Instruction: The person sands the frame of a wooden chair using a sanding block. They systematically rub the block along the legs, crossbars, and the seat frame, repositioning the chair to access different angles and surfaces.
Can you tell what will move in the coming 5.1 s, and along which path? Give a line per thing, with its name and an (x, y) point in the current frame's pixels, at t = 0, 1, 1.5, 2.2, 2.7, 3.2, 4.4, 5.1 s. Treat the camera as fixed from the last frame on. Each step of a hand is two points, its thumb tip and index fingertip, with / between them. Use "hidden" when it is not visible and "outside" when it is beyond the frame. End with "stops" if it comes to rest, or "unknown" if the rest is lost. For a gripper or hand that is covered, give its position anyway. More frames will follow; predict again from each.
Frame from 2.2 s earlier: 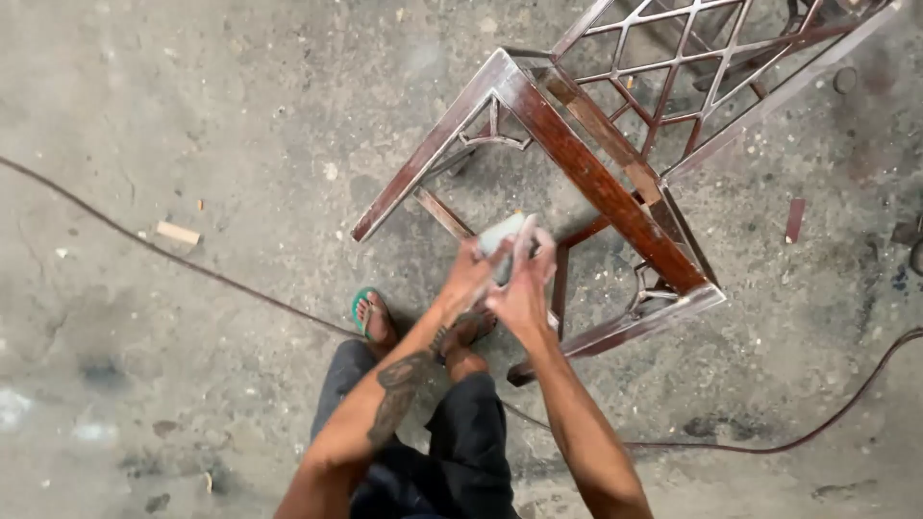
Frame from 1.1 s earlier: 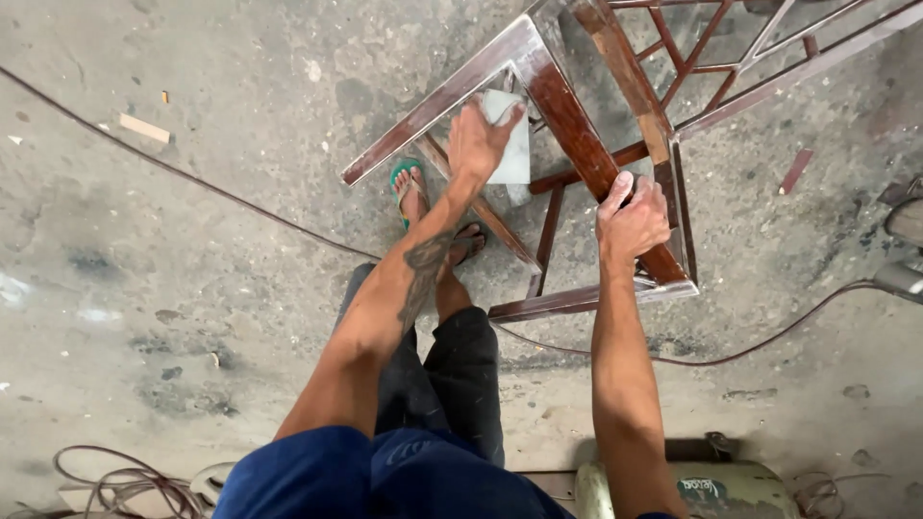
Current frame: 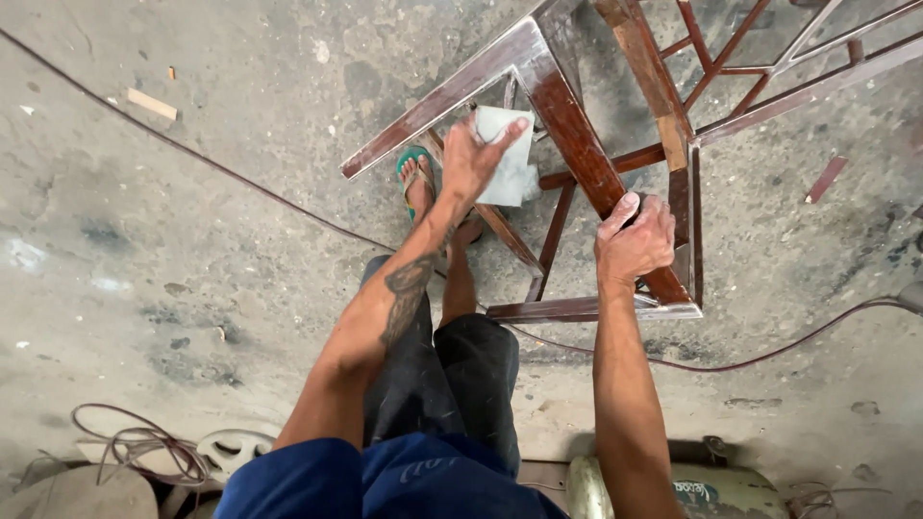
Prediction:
white sanding block: (503, 156) (508, 145) (504, 131) (500, 129) (498, 133) (497, 129) (484, 135) (490, 128)
wooden chair frame: (606, 151) (618, 150) (619, 147) (610, 148) (610, 147) (607, 146) (619, 146) (633, 149)
left hand: (524, 135)/(493, 156) (520, 108)/(493, 149) (520, 93)/(489, 134) (518, 97)/(489, 141) (518, 98)/(486, 143) (514, 97)/(484, 138) (511, 118)/(479, 111) (512, 103)/(493, 94)

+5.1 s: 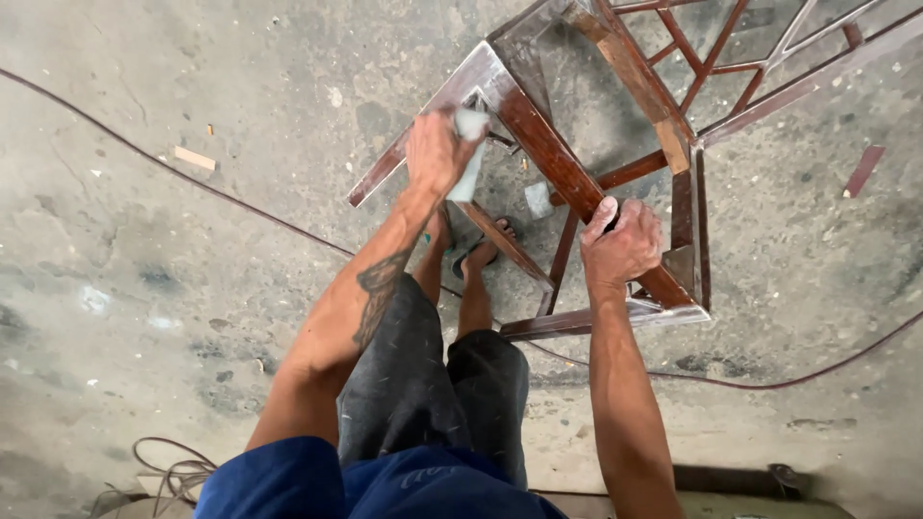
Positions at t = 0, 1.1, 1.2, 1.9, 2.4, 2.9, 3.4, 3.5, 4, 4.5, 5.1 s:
white sanding block: (467, 151) (477, 197) (489, 206) (452, 199) (377, 235) (391, 177) (464, 155) (472, 134) (470, 178) (491, 162) (520, 181)
wooden chair frame: (594, 156) (585, 163) (581, 159) (581, 161) (569, 147) (570, 163) (570, 167) (571, 169) (574, 174) (592, 182) (548, 207)
left hand: (484, 127)/(467, 121) (495, 166)/(474, 161) (500, 183)/(489, 180) (479, 169)/(468, 166) (403, 232)/(397, 229) (398, 155)/(393, 147) (486, 133)/(475, 132) (500, 131)/(486, 140) (465, 141)/(478, 157) (481, 140)/(477, 123) (436, 176)/(453, 168)
right hand: (615, 199)/(623, 210) (612, 202)/(618, 217) (610, 202)/(616, 219) (608, 205)/(617, 215) (615, 206)/(618, 219) (609, 209)/(615, 224) (607, 207)/(617, 220) (609, 209)/(615, 222) (614, 208)/(618, 219) (609, 218)/(615, 227) (539, 201)/(501, 162)

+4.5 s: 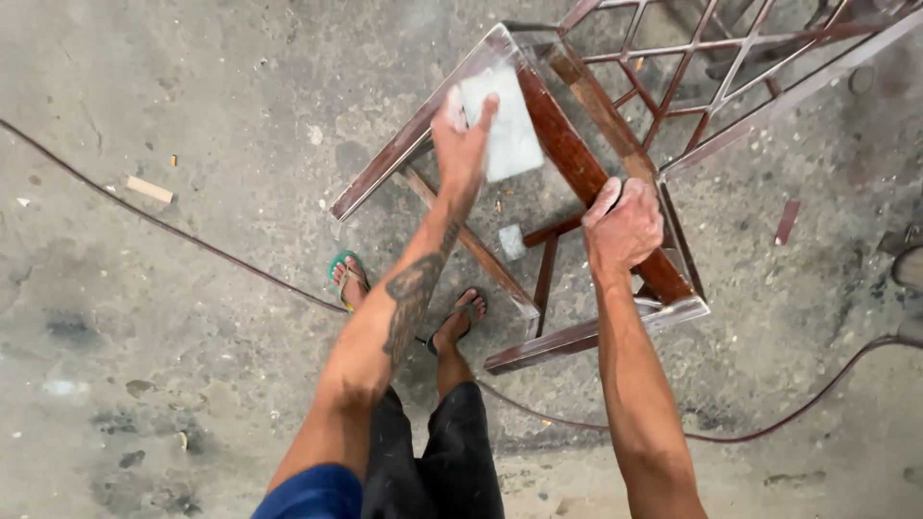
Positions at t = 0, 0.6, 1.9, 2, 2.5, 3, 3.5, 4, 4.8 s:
white sanding block: (502, 124) (535, 135) (487, 67) (480, 72) (531, 85) (422, 68) (462, 55) (476, 47) (486, 31)
wooden chair frame: (598, 151) (564, 161) (562, 149) (567, 155) (583, 151) (575, 146) (587, 164) (585, 170) (584, 176)
left hand: (496, 96)/(488, 86) (457, 110)/(462, 129) (421, 111)/(416, 123) (426, 117)/(419, 121) (423, 115)/(411, 113) (437, 50)/(432, 44) (493, 62)/(445, 25) (497, 60)/(455, 13) (513, 38)/(490, 12)
right hand: (619, 181)/(621, 199) (550, 163)/(520, 107) (451, 94)/(476, 44) (432, 101)/(469, 55) (507, 118)/(535, 85) (590, 112)/(610, 104) (607, 115)/(594, 140) (607, 117)/(589, 137) (606, 125)/(598, 143)

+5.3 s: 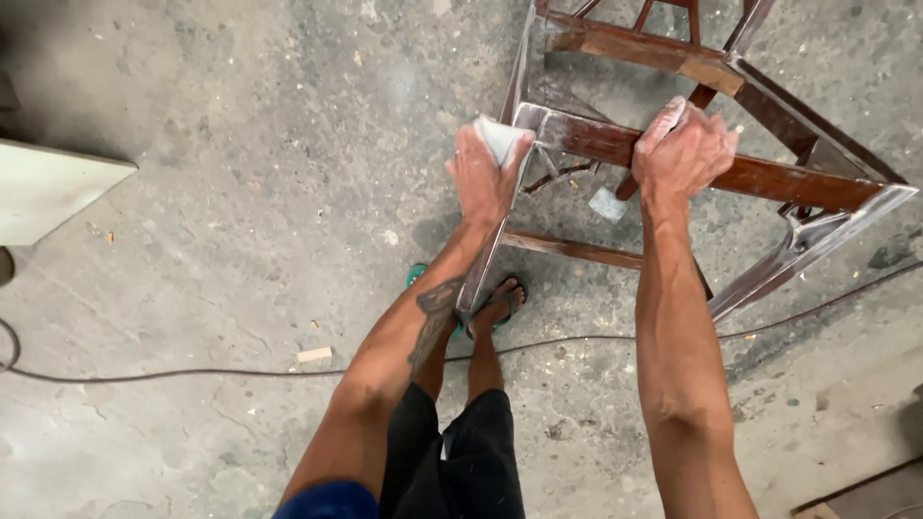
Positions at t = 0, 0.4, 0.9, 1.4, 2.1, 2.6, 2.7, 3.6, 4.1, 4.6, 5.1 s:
white sanding block: (499, 141) (512, 116) (505, 131) (506, 129) (514, 113) (503, 139) (517, 94) (495, 203) (505, 146) (512, 137) (511, 141)
left hand: (529, 138)/(486, 131) (542, 117)/(497, 91) (535, 129)/(491, 110) (539, 131)/(489, 119) (546, 111)/(504, 88) (535, 141)/(482, 129) (555, 107)/(492, 91) (515, 171)/(489, 180) (525, 133)/(486, 121) (536, 127)/(486, 117) (536, 132)/(471, 120)
right hand: (677, 99)/(679, 111) (681, 107)/(671, 130) (682, 102)/(684, 114) (682, 104)/(680, 117) (686, 106)/(684, 118) (683, 106)/(677, 123) (686, 109)/(680, 124) (686, 105)/(696, 111) (687, 103)/(696, 108) (688, 104)/(687, 113) (685, 102)/(683, 116)

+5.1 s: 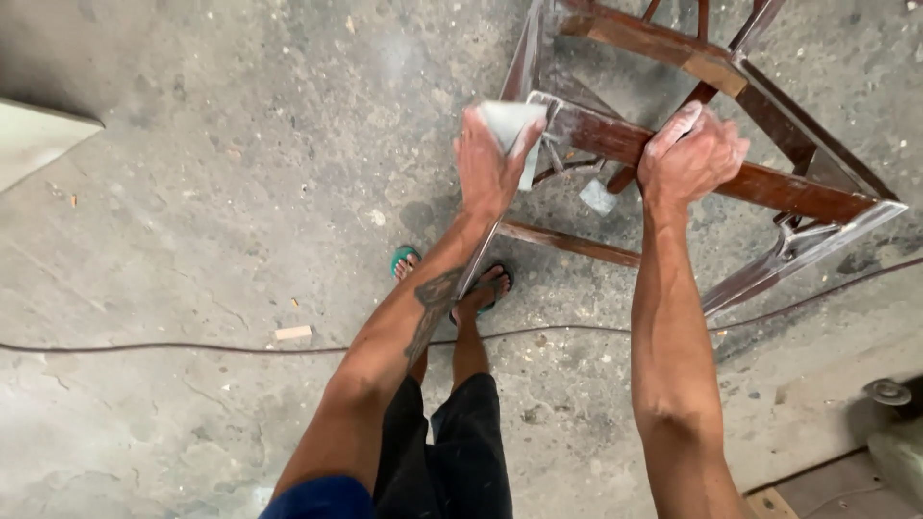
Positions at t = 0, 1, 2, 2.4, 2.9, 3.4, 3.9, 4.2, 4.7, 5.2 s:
white sanding block: (513, 133) (502, 164) (487, 193) (470, 229) (489, 181) (469, 257) (511, 310) (540, 324) (572, 373) (681, 330)
wooden chair frame: (675, 137) (674, 138) (674, 144) (672, 147) (672, 150) (682, 160) stops
left hand: (541, 126)/(473, 108) (523, 156)/(481, 140) (506, 200)/(472, 176) (483, 245)/(454, 217) (506, 192)/(463, 162) (460, 246)/(453, 252) (499, 289)/(496, 298) (539, 309)/(534, 316) (629, 220)/(593, 176) (648, 161)/(616, 124)
right hand: (694, 107)/(689, 120) (696, 107)/(688, 122) (695, 113)/(698, 114) (697, 112)/(688, 122) (692, 114)/(695, 111) (675, 131)/(680, 120) (521, 299)/(528, 307) (496, 386)/(553, 309) (566, 366)/(583, 348) (672, 329)/(690, 318)

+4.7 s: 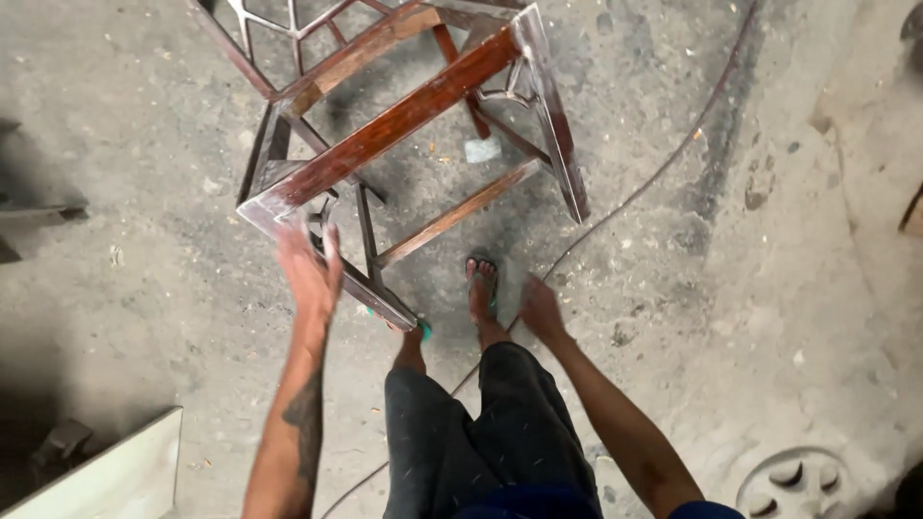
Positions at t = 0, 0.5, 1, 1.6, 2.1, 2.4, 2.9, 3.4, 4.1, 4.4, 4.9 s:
white sanding block: (531, 300) (507, 219) (431, 113) (490, 69) (472, 59) (483, 57) (474, 58) (470, 58) (438, 95) (453, 90) (419, 103)
wooden chair frame: (389, 123) (386, 122) (360, 125) (373, 121) (378, 114) (379, 114) (377, 113) (377, 112) (376, 111) (375, 108) (355, 111)
left hand: (337, 218)/(308, 211) (339, 163)/(320, 155) (329, 148)/(314, 166) (330, 147)/(319, 145) (331, 145)/(320, 154) (333, 147)/(316, 144) (333, 151)/(316, 152) (333, 149)/(318, 149) (333, 149)/(320, 147) (336, 148)/(323, 145) (325, 145)/(319, 147)
right hand: (524, 299)/(519, 276) (497, 226)/(508, 204) (421, 153)/(424, 129) (475, 122)/(486, 64) (443, 78)/(469, 58) (459, 95)/(477, 65) (440, 75)/(480, 43) (442, 71)/(480, 44) (392, 117)/(432, 75) (414, 119)/(448, 86) (378, 122)/(411, 82)

